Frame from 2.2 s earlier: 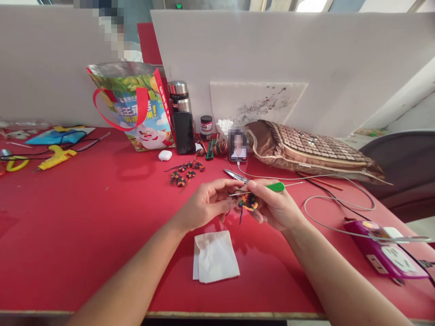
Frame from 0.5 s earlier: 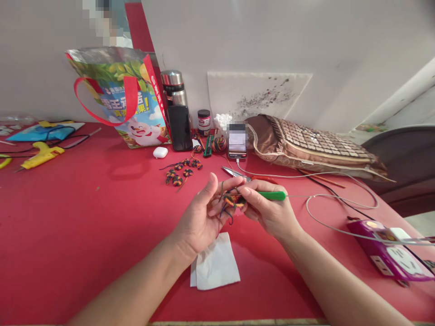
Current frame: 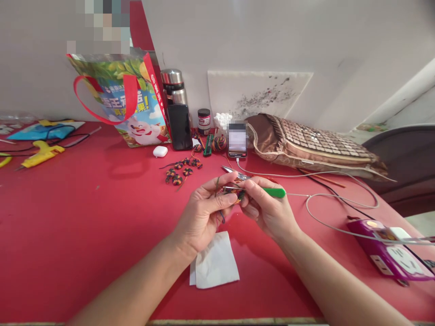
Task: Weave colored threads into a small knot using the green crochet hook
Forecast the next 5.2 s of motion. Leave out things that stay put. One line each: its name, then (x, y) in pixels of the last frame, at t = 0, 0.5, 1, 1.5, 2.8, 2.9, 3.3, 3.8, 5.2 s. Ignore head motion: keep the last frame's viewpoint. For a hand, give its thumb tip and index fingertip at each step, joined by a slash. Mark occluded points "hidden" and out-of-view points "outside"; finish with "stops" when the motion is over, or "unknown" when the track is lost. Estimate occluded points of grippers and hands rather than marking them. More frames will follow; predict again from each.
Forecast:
green crochet hook: (270, 192) (270, 205) (263, 202) (262, 201) (259, 209) (261, 208) (262, 195) (265, 194) (285, 197)
small multicolored woven thread knot: (239, 196) (235, 197) (234, 195) (230, 195) (233, 198) (231, 199) (227, 197) (223, 194) (218, 208)
left hand: (243, 196)/(237, 176) (243, 192)/(235, 179) (237, 189)/(228, 169) (234, 188)/(226, 166) (240, 189)/(235, 172) (238, 191)/(232, 170) (235, 192)/(231, 166) (231, 191)/(227, 164) (224, 204)/(245, 184)
right hand: (244, 181)/(240, 193) (243, 188)/(239, 191) (240, 187)/(233, 186) (238, 191)/(232, 189) (236, 197)/(236, 188) (237, 198)/(238, 190) (244, 190)/(238, 187) (249, 188)/(242, 186) (256, 193)/(254, 196)

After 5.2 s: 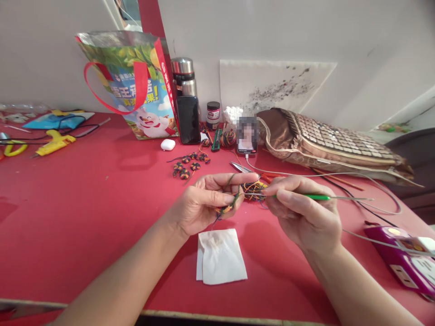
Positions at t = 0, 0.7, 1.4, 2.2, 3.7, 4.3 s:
green crochet hook: (306, 197) (303, 196) (294, 192) (283, 187) (295, 193) (307, 192)
small multicolored woven thread knot: (230, 205) (230, 204) (233, 207) (241, 189) (261, 180) (270, 183)
left hand: (236, 200)/(259, 180) (238, 203)/(255, 175) (239, 211)/(268, 192) (249, 182)/(246, 160) unknown
right hand: (272, 191)/(270, 193) (272, 190)/(267, 190) (272, 190)/(268, 197) (267, 176)/(258, 180) (264, 178)/(263, 171) (272, 177)/(272, 170)

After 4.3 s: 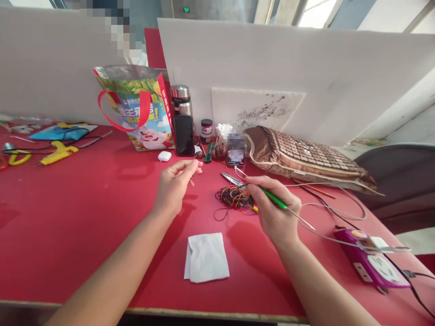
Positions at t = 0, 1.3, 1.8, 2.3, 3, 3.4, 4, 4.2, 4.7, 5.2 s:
green crochet hook: (273, 197) (245, 202) (242, 203) (256, 197) (254, 203) (257, 199) (249, 204) (246, 204) (240, 205) (243, 209)
small multicolored woven thread knot: (247, 191) (225, 199) (224, 201) (235, 194) (232, 198) (232, 194) (227, 197) (225, 201) (227, 199) (223, 199)
left hand: (205, 157)/(203, 172) (229, 181)/(232, 185) (231, 188)/(229, 190) (240, 193)/(232, 206) (214, 179)/(217, 182) (247, 209)/(233, 225) (229, 181)/(237, 184) (229, 183)/(236, 182) (227, 185)/(238, 177) (225, 181)/(235, 181)
right hand: (249, 186)/(248, 180) (228, 195)/(222, 192) (227, 196)/(219, 192) (238, 188)/(233, 183) (233, 193)/(227, 189) (238, 189)/(233, 185) (231, 195)/(224, 189) (230, 195)/(223, 189) (224, 202)/(222, 190) (230, 202)/(223, 195)

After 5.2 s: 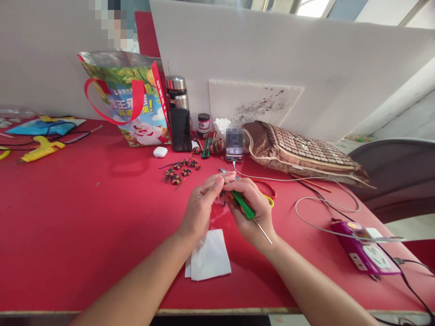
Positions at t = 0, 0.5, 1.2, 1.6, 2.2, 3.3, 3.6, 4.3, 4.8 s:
green crochet hook: (243, 205) (234, 207) (241, 195) (243, 194) (244, 193) (252, 195) (245, 199) (249, 192) (254, 191)
small multicolored woven thread knot: (223, 195) (215, 196) (226, 189) (223, 186) (223, 186) (223, 189) (223, 190) (221, 189) (218, 189)
left hand: (225, 176)/(235, 176) (227, 179)/(229, 183) (236, 185)/(232, 176) (234, 183)/(232, 176) (231, 179)/(228, 172) (228, 181)/(224, 174) stops
right hand: (229, 198)/(223, 191) (225, 205)/(214, 195) (235, 191)/(227, 178) (243, 190)/(231, 179) (242, 188)/(231, 180) (240, 189)/(230, 184) (236, 193)/(225, 184) (242, 187)/(232, 180) (248, 184)/(237, 180)

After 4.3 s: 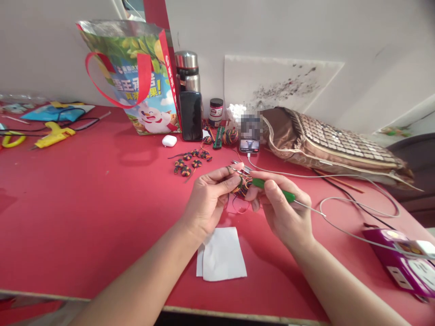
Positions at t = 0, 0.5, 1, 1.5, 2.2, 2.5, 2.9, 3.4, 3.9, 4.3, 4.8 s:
green crochet hook: (274, 190) (282, 189) (288, 190) (295, 191) (296, 189) (282, 186) (276, 187) (270, 191) (270, 192) (268, 194) (286, 191)
small multicolored woven thread knot: (240, 184) (236, 184) (230, 187) (231, 191) (240, 198) (246, 190) (240, 187) (237, 189) (239, 188) (237, 191) (230, 190)
left hand: (249, 178)/(243, 166) (243, 176)/(242, 165) (238, 179)/(243, 169) (240, 187)/(249, 178) (250, 193)/(254, 186) (253, 184)/(252, 181) (243, 174)/(239, 175) (239, 180)/(236, 165) (246, 177)/(235, 155) (249, 180)/(243, 161) (241, 181)/(240, 160)
right hand: (266, 183)/(252, 175) (275, 181)/(259, 175) (281, 180)/(263, 181) (288, 182)/(269, 183) (289, 178)/(272, 186) (275, 174)/(259, 177) (270, 176)/(256, 175) (261, 182)/(249, 180) (260, 183)/(248, 180) (258, 189)/(248, 178) (275, 184)/(262, 179)

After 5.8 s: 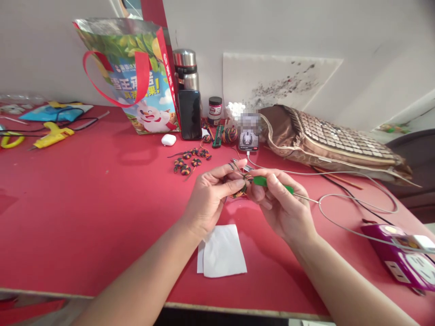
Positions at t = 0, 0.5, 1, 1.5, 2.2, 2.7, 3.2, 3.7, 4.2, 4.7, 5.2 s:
green crochet hook: (273, 186) (274, 187) (268, 189) (281, 187) (273, 187) (271, 190) (265, 188) (263, 200) (270, 172) (258, 174) (264, 170)
small multicolored woven thread knot: (239, 190) (239, 185) (232, 189) (223, 186) (235, 193) (234, 189) (233, 184) (231, 188) (233, 160) (236, 163) (237, 163)
left hand: (249, 181)/(247, 163) (246, 173)/(239, 156) (240, 175)/(238, 162) (233, 178)/(235, 161) (245, 186)/(250, 172) (250, 171)/(245, 174) (247, 170)/(241, 176) (249, 172)/(240, 177) (258, 147)/(246, 148) (250, 155)/(248, 154) (252, 171)/(248, 154)
right hand: (268, 174)/(254, 174) (264, 176)/(250, 175) (259, 182)/(247, 176) (269, 179)/(256, 177) (268, 177)/(253, 177) (252, 183)/(243, 177) (246, 181)/(241, 168) (240, 192)/(233, 172) (246, 155)/(236, 154) (241, 165)/(241, 163) (246, 161)/(245, 160)

